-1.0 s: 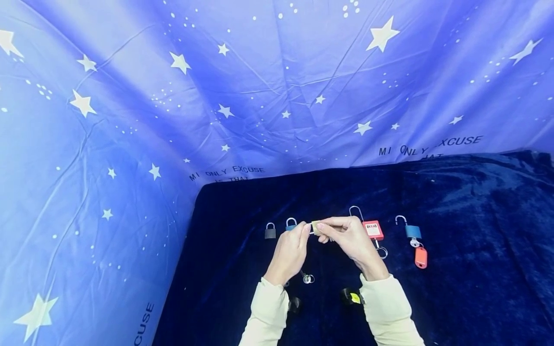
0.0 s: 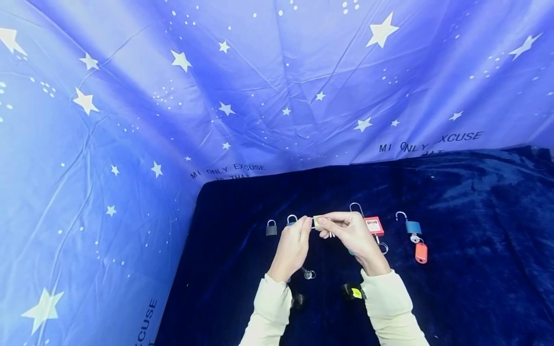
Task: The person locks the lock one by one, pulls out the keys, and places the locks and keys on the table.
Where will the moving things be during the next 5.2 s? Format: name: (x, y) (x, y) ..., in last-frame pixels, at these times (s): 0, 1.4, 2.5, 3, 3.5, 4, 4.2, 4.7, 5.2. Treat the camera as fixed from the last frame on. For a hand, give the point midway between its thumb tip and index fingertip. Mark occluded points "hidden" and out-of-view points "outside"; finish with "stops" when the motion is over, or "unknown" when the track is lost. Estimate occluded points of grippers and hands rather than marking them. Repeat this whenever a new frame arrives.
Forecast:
small brass padlock: (317, 222) (313, 220) (316, 216) (320, 214) (312, 206) (310, 209) (312, 212) (315, 220) (316, 222)
bunch of small silver keys: (331, 233) hidden (319, 225) (321, 225) (317, 228) (319, 235) (319, 245) (324, 262) (323, 261)
left hand: (317, 227) (317, 223) (323, 215) (324, 214) (317, 207) (313, 209) (315, 213) (319, 220) (321, 222)
right hand: (326, 221) (325, 224) (324, 233) (328, 233) (327, 237) (330, 246) (332, 255) (337, 269) (337, 271)

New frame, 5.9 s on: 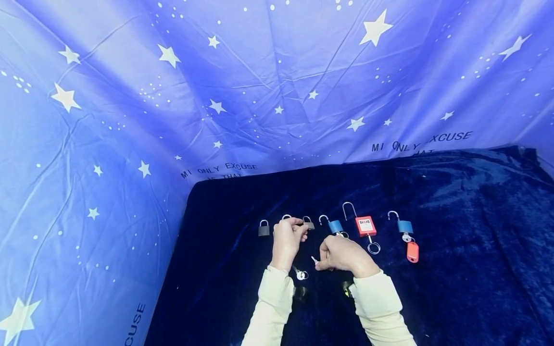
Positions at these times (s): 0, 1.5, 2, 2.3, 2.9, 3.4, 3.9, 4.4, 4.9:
bunch of small silver keys: (316, 261) (325, 269) stops
key with green tag: (343, 235) (343, 235) (343, 246) (342, 246) (342, 248) (336, 252) (344, 249) (343, 247) (347, 249)
left hand: (314, 223) (335, 228) (338, 229) (338, 230) (335, 227) (338, 223) (337, 222) stops
right hand: (329, 269) (348, 227) (347, 226) (347, 228) (341, 227) (344, 224) stops

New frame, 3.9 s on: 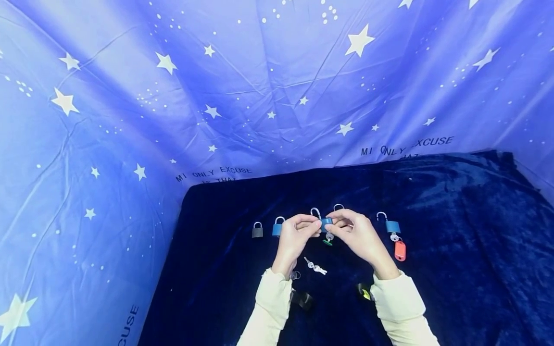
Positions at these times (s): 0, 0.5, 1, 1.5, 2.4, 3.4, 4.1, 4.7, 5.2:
key with green tag: (328, 239) (329, 239) (331, 241) (328, 240) (343, 232) (345, 231) (345, 234) (347, 237) (342, 236)
left hand: (327, 222) (323, 217) (324, 220) (322, 217) (319, 214) (325, 218) (328, 215) (328, 219) (323, 217)

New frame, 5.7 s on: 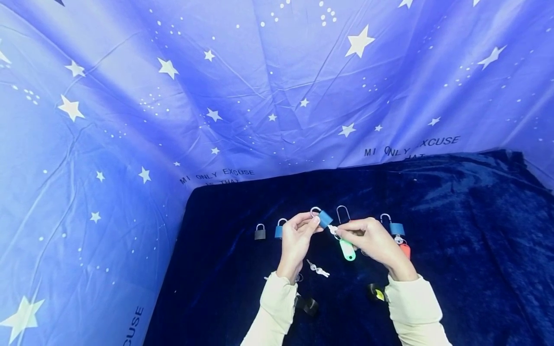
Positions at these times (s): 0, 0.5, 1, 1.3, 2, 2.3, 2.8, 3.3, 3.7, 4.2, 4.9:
blue padlock: (324, 218) (305, 211) (316, 212) (323, 218) (327, 223) (327, 223) (325, 219) stops
key with green tag: (345, 245) (352, 250) (349, 262) (348, 265) (350, 268) stops
red padlock: (344, 212) (344, 212) (344, 212) (344, 212) (344, 212) (344, 212) (344, 212) (344, 212) (371, 221) (368, 218) (369, 213)
left hand: (326, 218) (308, 212) (319, 212) (327, 216) (331, 220) (329, 220) (328, 214) (337, 218) (351, 225) (362, 231) (356, 221)
right hand: (344, 234) (351, 241) (351, 257) (353, 261) (356, 266) (357, 267) (361, 258) (373, 228) (374, 225) (369, 227) (368, 216)

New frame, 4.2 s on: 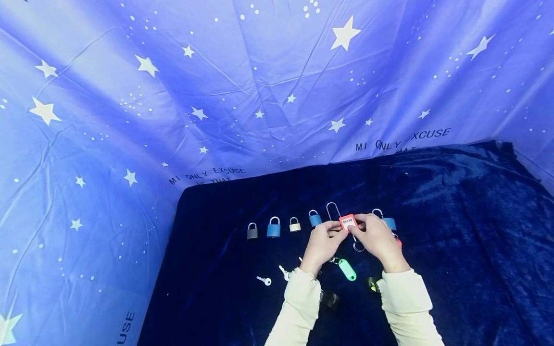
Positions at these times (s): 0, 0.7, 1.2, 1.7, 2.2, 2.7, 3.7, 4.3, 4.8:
red padlock: (348, 222) (347, 216) (333, 224) (334, 224) (334, 224) (336, 222) (333, 215) stops
large silver key with ring: (357, 242) (353, 236) (344, 239) (339, 240) (340, 240) (344, 239) (342, 229) stops
left hand: (354, 228) (347, 218) (324, 204) (333, 203) (334, 204) (337, 208) (332, 203) (335, 206) (334, 207)
right hand: (360, 223) (359, 213) (345, 216) (346, 215) (344, 217) (347, 215) (345, 227) stops

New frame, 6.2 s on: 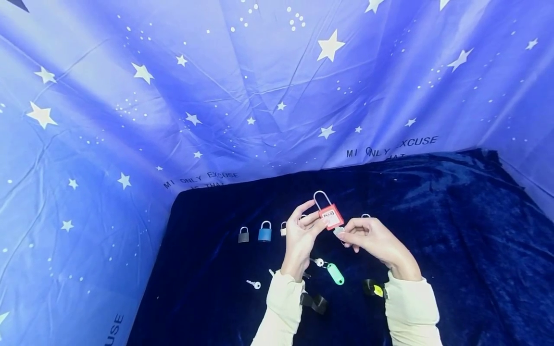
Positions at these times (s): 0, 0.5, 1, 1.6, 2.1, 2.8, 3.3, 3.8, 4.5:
red padlock: (331, 216) (309, 194) (324, 203) (331, 213) stops
large silver key with ring: (338, 232) (354, 231) (352, 247) (346, 250) (348, 252) (354, 256) (354, 256) (354, 256) hidden
blue padlock: (367, 216) (367, 216) (367, 216) (367, 216) (367, 216) (367, 216) (367, 216) (378, 226) (374, 222)
left hand: (330, 211) (311, 192) (327, 200) (335, 209) (336, 213) (346, 210) (366, 218) (380, 228) (377, 227)
right hand: (348, 239) (363, 240) (363, 254) (358, 256) (361, 257) (376, 230) (393, 223) (391, 231) (383, 230)

